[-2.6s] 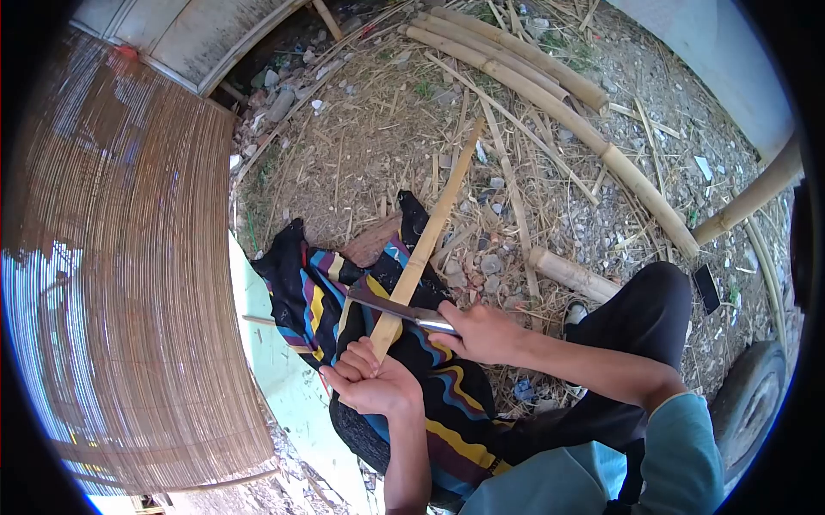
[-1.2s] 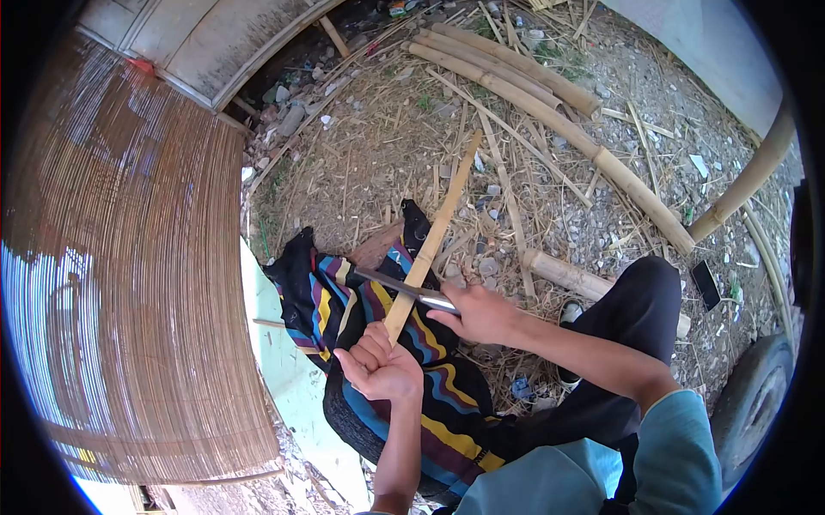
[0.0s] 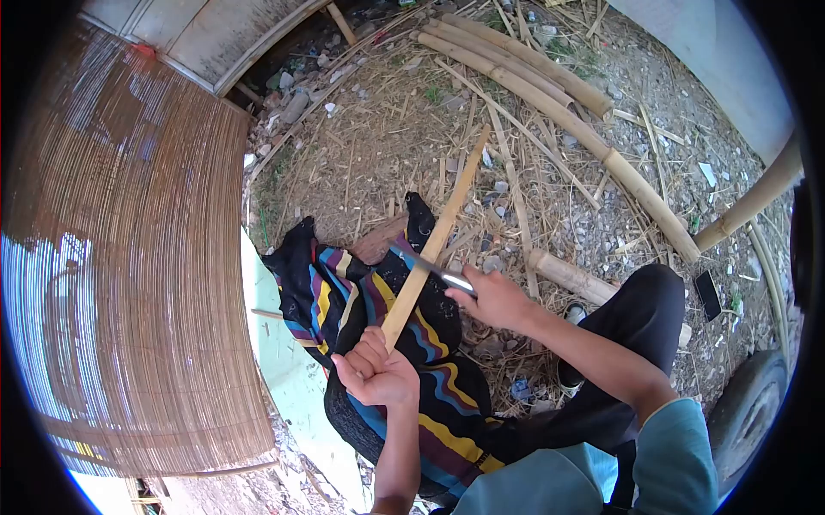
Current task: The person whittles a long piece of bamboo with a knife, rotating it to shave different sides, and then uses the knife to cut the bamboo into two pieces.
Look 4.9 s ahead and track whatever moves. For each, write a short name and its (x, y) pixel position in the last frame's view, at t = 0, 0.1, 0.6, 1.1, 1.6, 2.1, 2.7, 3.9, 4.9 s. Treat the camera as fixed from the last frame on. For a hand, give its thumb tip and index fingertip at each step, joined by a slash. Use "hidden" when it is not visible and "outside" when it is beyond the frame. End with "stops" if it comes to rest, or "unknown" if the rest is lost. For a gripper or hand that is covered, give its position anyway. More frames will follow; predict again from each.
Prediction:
long flat bamboo strip: (436, 242) (419, 246) (331, 336) (342, 353) (336, 357) (325, 361) (333, 343) (341, 337) (332, 338)
steel-handled knife: (442, 274) (492, 246) (487, 246) (481, 253) (474, 271) (421, 331) (428, 321) (418, 314) (488, 306)
left hand: (328, 354)/(364, 375) (305, 352)/(341, 373) (143, 469)/(148, 463) (264, 385)/(274, 372) (310, 326)/(342, 344) (298, 334)/(330, 352) (297, 319)/(332, 339) (294, 321)/(324, 343) (292, 320)/(322, 339)
right hand: (455, 286)/(472, 277) (485, 246)/(502, 246) (479, 248)/(491, 263) (475, 255)/(487, 268) (467, 269)/(477, 281) (427, 346)/(439, 337) (430, 330)/(444, 324) (428, 325)/(441, 323) (485, 311)/(487, 325)

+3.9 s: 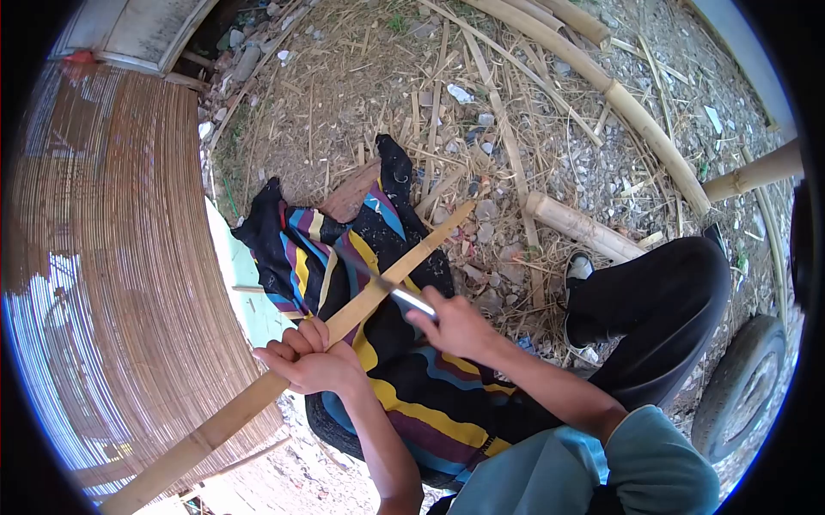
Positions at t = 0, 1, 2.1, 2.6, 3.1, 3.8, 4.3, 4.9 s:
long flat bamboo strip: (309, 350) (300, 351) (314, 366) (306, 365) (186, 425) (328, 432) (323, 423) (241, 442)
steel-handled knife: (402, 295) (484, 264) (476, 259) (491, 276) (509, 233) (737, 240) (731, 243) (591, 159)
left hand: (250, 343)/(292, 360) (249, 340)/(289, 353) (273, 352)/(318, 362) (263, 346)/(307, 357) (138, 412)/(184, 424) (148, 447)/(192, 465) (163, 441)/(205, 457) (184, 501)/(238, 487)
right hand: (416, 309)/(430, 301) (481, 272)/(484, 285) (481, 271)/(491, 275) (489, 272)/(492, 289) (480, 262)/(497, 263) (578, 256)/(665, 191) (562, 263)/(664, 193) (550, 193)/(551, 185)

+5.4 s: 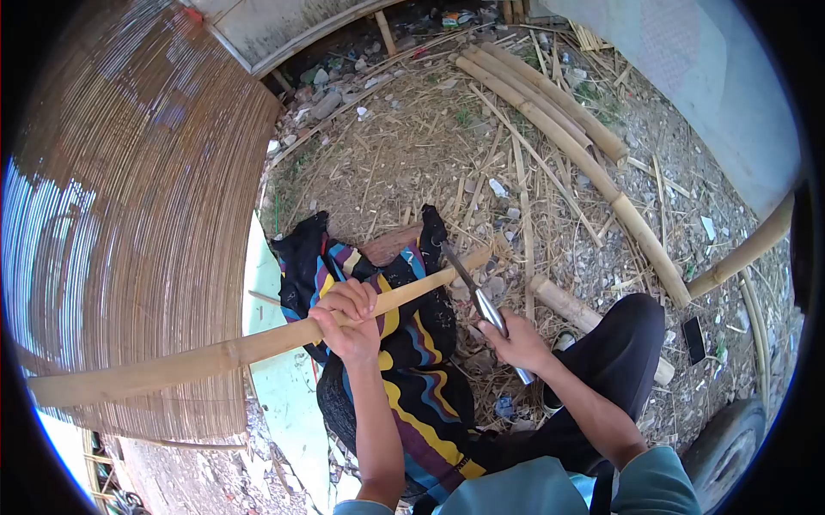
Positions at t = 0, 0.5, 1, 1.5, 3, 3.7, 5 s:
long flat bamboo strip: (303, 332) (324, 338) (330, 333) (338, 327) (213, 205) (320, 320) (351, 337)
steel-handled knife: (483, 304) (426, 334) (470, 323) (460, 360) (539, 228) (476, 291) (431, 293)
left hand: (297, 311)/(352, 319) (259, 320)/(307, 348) (264, 318)/(310, 345) (265, 311)/(314, 338) (201, 183)/(262, 169) (224, 372)/(284, 366) (262, 402)/(314, 397)
right hand: (483, 322)/(495, 323) (433, 355)/(444, 345) (465, 332)/(473, 336) (463, 369)/(474, 368) (530, 251)/(532, 261) (479, 316)/(485, 312) (437, 311)/(450, 303)

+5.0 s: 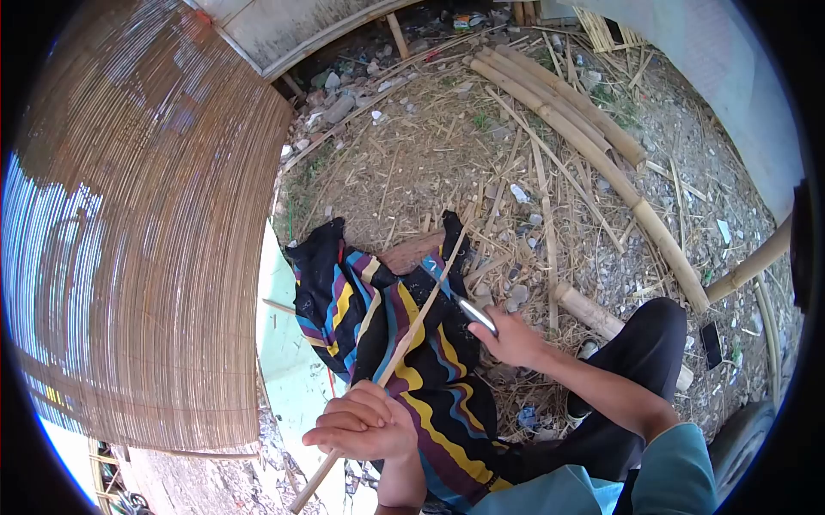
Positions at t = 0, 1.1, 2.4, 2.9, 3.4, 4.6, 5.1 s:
long flat bamboo strip: (393, 363) (375, 349) (385, 335) (414, 349) (381, 357) (367, 379) (370, 378)
steel-handled knife: (464, 306) (429, 340) (475, 311) (431, 362) (412, 363) (432, 360) (433, 356)
left hand: (296, 438)/(353, 428) (262, 421)/(316, 420) (292, 369)/(347, 379) (292, 412)/(357, 426) (270, 409)/(328, 424) (282, 415)/(341, 427) (279, 415)/(337, 424)
right hand: (471, 325)/(483, 316) (443, 363)/(453, 348) (472, 328)/(476, 321) (447, 387)/(436, 350) (424, 376)/(437, 363) (441, 370)/(456, 360) (438, 365)/(453, 356)

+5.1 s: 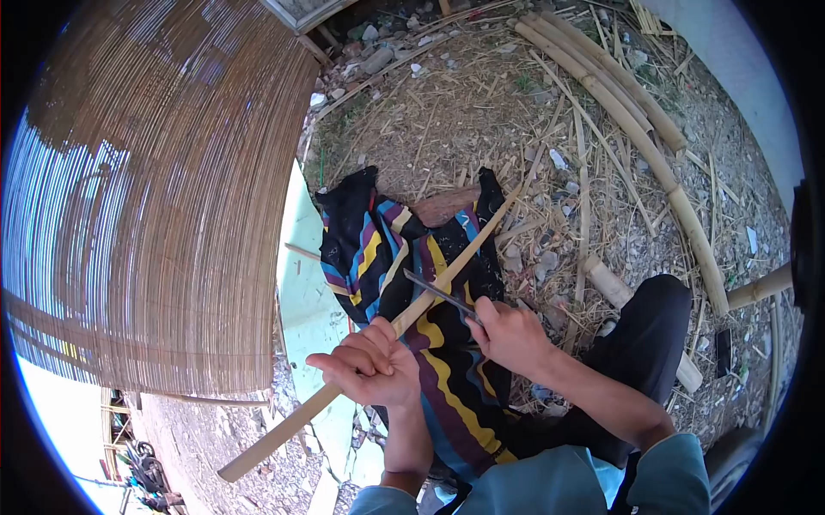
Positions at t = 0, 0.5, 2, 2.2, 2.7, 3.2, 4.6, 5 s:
long flat bamboo strip: (400, 324) (411, 323) (410, 310) (416, 306) (388, 287) (385, 297) (404, 300) (392, 288)
steel-handled knife: (464, 309) (505, 274) (505, 252) (497, 252) (459, 262) (445, 277) (522, 258) (553, 297)
left hand: (298, 359)/(359, 373) (310, 363)/(372, 376) (291, 350)/(351, 369) (297, 351)/(356, 370) (259, 329)/(306, 348) (266, 337)/(316, 357) (290, 341)/(344, 361) (293, 303)/(336, 304)
right hand: (468, 319)/(484, 311) (507, 284)/(518, 280) (506, 258)/(516, 254) (499, 262)/(509, 256) (459, 266)/(471, 262) (447, 282)/(462, 276) (517, 261)/(526, 258) (548, 282)/(550, 281)

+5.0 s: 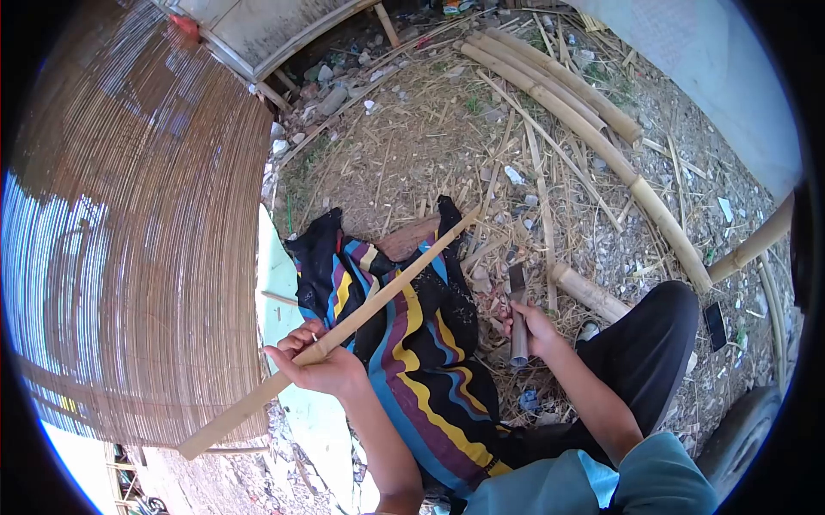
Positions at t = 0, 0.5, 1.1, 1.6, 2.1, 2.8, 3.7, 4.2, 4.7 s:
long flat bamboo strip: (346, 328) (361, 344) (370, 348) (363, 344) (374, 347) (355, 340) (347, 338) (341, 331) (317, 335)
steel-handled knife: (518, 313) (529, 304) (469, 316) (488, 306) (500, 291) (478, 314) (458, 307) (481, 348) (522, 260)
left hand: (260, 350)/(297, 348) (265, 365)/(318, 392) (336, 338)/(373, 361) (307, 342)/(350, 363) (336, 357)/(366, 369) (321, 330)/(352, 348) (292, 328)/(330, 353) (291, 318)/(329, 338) (271, 327)/(309, 331)
right hand: (511, 299)/(513, 298) (524, 324)/(529, 308) (472, 331)/(463, 333) (486, 312)/(499, 314) (497, 294)/(508, 304) (479, 322)/(485, 326) (457, 316)/(465, 315) (481, 349)/(494, 348) (522, 266)/(524, 284)

